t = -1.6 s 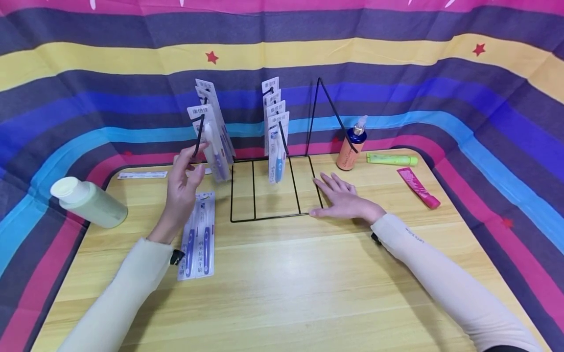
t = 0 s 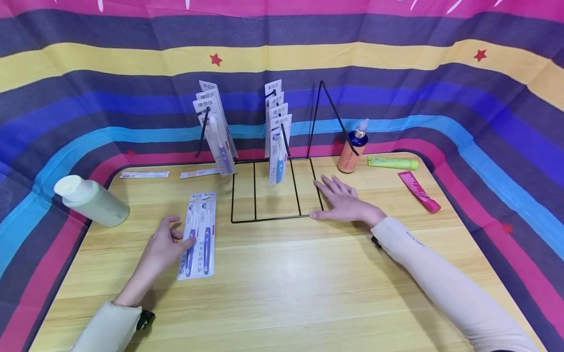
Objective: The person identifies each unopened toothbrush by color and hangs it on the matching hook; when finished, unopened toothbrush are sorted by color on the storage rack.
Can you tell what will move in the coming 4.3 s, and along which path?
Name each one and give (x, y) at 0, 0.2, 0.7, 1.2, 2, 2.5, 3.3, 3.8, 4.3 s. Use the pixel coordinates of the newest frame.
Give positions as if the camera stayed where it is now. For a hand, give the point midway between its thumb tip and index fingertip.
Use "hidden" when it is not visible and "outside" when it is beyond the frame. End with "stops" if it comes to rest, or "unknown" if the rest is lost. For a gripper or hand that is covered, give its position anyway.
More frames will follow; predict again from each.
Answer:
packaged purple toothbrush: (190, 237) (184, 238) (168, 231) (165, 197) (203, 198) (213, 170) (214, 143) stops
left hand: (180, 231) (174, 232) (159, 227) (156, 201) (191, 214) (206, 189) (201, 173) (197, 212) (204, 229)

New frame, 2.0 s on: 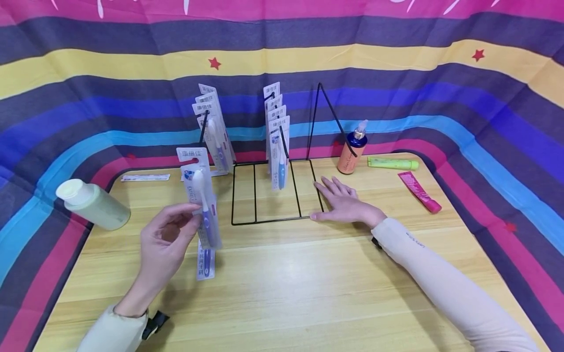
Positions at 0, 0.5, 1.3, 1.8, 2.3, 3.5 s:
packaged purple toothbrush: (202, 199) (212, 172) (214, 146) stops
packaged purple toothbrush: (206, 244) (206, 244) (206, 244) (206, 244) (207, 235) (167, 187)
left hand: (191, 216) (206, 191) (201, 175) (197, 214) (204, 231) (161, 196)

